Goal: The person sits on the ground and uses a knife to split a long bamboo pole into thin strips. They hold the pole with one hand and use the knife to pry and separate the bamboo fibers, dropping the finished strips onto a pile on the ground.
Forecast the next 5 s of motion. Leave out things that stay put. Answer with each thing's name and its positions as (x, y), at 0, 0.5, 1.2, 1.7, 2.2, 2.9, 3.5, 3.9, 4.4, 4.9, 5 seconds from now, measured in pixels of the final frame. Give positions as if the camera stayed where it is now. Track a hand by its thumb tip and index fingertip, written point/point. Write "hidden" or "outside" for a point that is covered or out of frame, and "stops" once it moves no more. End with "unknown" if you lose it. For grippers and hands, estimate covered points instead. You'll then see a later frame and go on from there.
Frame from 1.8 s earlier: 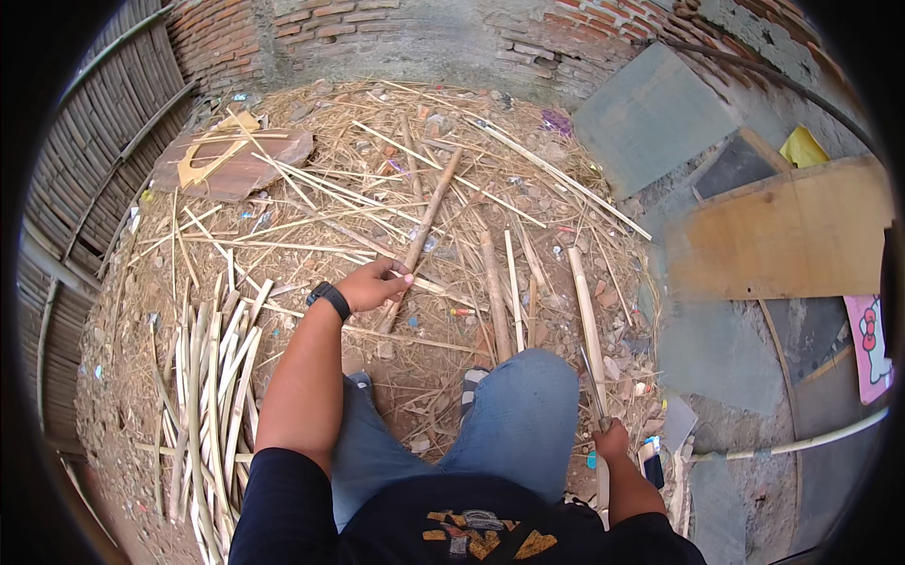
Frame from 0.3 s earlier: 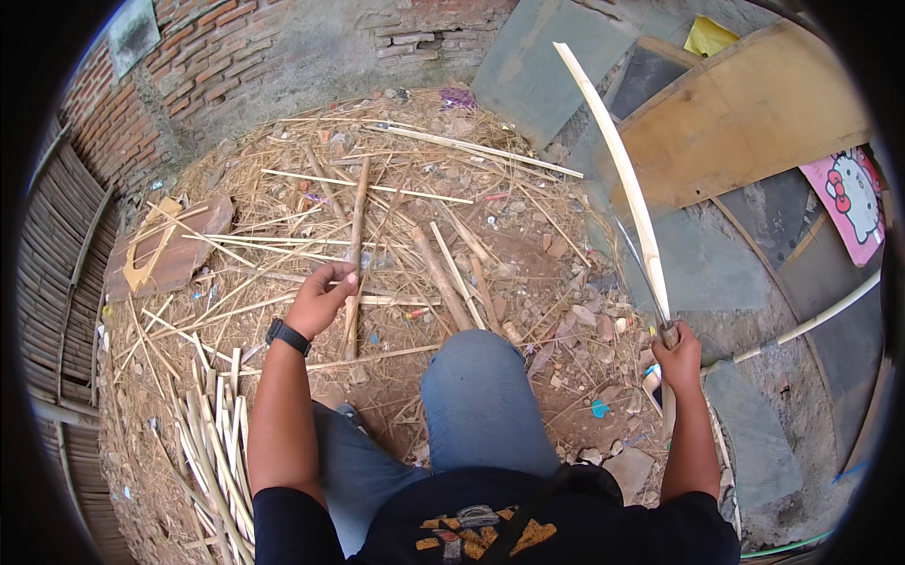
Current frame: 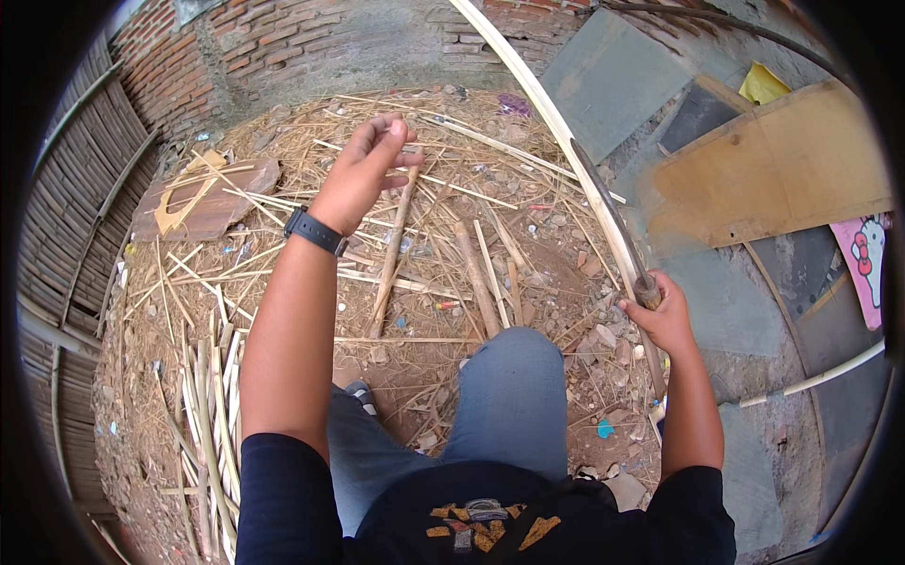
long split bamboo slat: (605, 219) (317, 183) (249, 267) (230, 278) (215, 285) (206, 289) stops
long knife with wooden handle: (614, 219) (384, 192) (371, 206) (359, 224) (335, 265) (325, 293) (325, 296) (299, 236) (322, 298) (306, 230) (332, 301)
left hand: (392, 122)/(396, 123) (173, 135)/(224, 110) (182, 244)/(206, 215) (166, 244)/(187, 241) (151, 253)/(155, 241) (148, 263)/(167, 278) (144, 261)/(165, 281) (140, 265)/(162, 283) (140, 270)/(162, 287) stops
right hand: (624, 305)/(636, 287) (450, 266)/(452, 232) (378, 268)/(396, 262) (378, 288)/(403, 267) (364, 313)/(380, 292) (351, 338)/(361, 325) (355, 340)/(364, 324) (328, 310)/(343, 287) (351, 329)/(363, 305) (338, 307)/(349, 290) (354, 331)/(362, 313)

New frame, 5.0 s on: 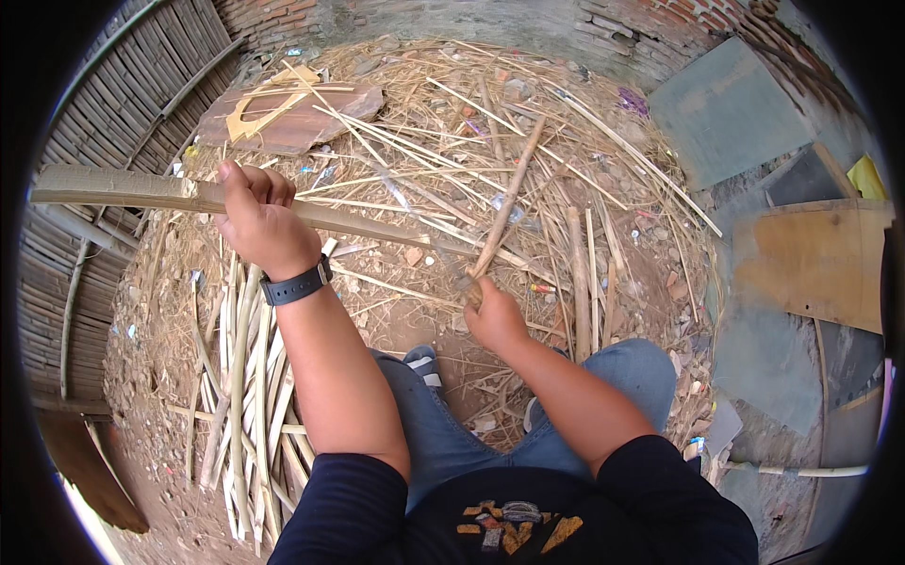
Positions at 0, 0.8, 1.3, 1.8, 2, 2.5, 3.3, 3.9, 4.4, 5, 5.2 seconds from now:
long knife with wooden handle: (445, 258) (423, 258) (431, 245) (429, 258) (429, 254) (421, 224) (438, 250) (435, 252) stops
right hand: (464, 300)/(476, 281) (461, 308)/(471, 288) (454, 303)/(466, 292) (462, 318)/(472, 296) (459, 319)/(468, 299) (444, 290)/(461, 282) (454, 304)/(468, 294) (447, 311)/(461, 301) stops

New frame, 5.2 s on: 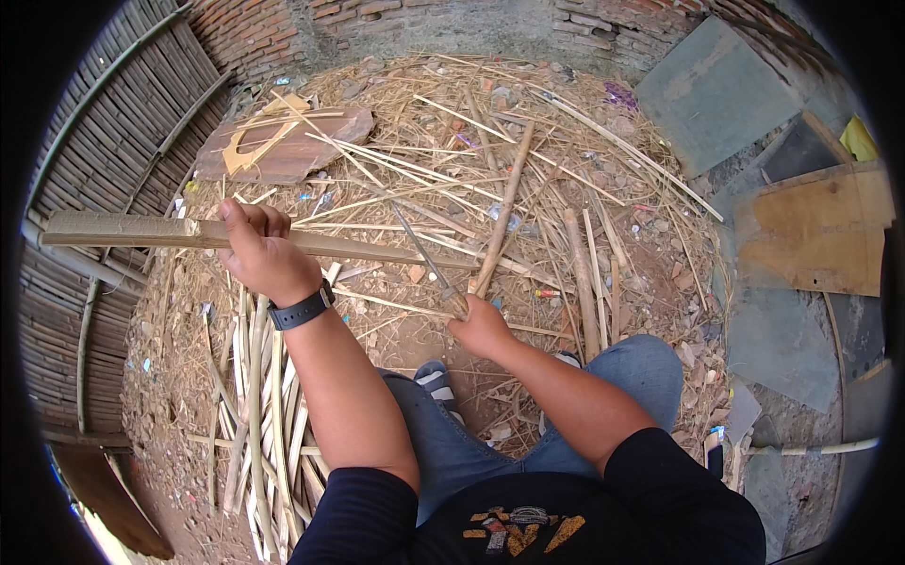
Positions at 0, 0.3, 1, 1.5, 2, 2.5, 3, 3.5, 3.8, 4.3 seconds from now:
long knife with wooden handle: (431, 264) (432, 263) (429, 263) (429, 265) (427, 264) (428, 266) (430, 265) (403, 260) (424, 261) (412, 259)

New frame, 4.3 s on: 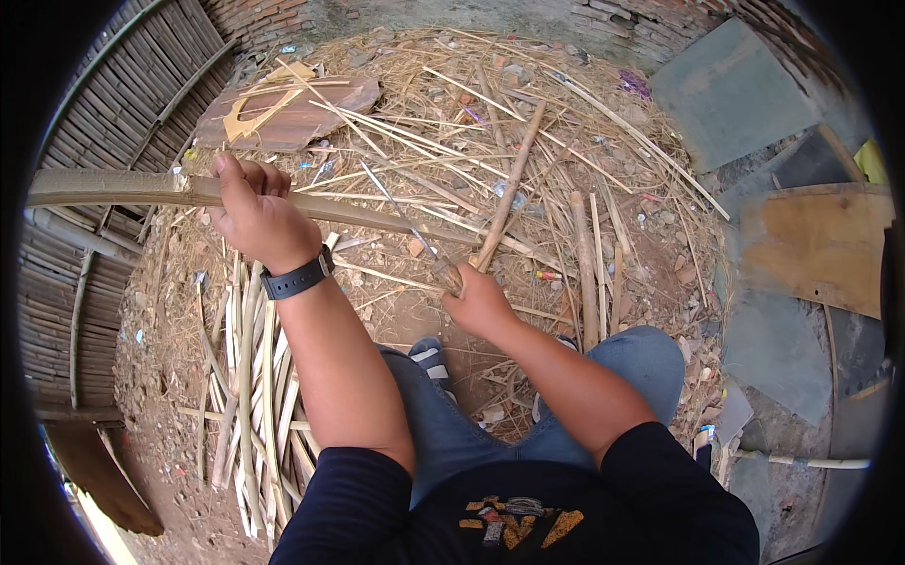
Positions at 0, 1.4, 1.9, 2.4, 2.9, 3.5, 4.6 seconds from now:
long knife with wooden handle: (414, 232) (433, 236) (433, 235) (433, 237) (437, 238) (414, 235) (424, 236)

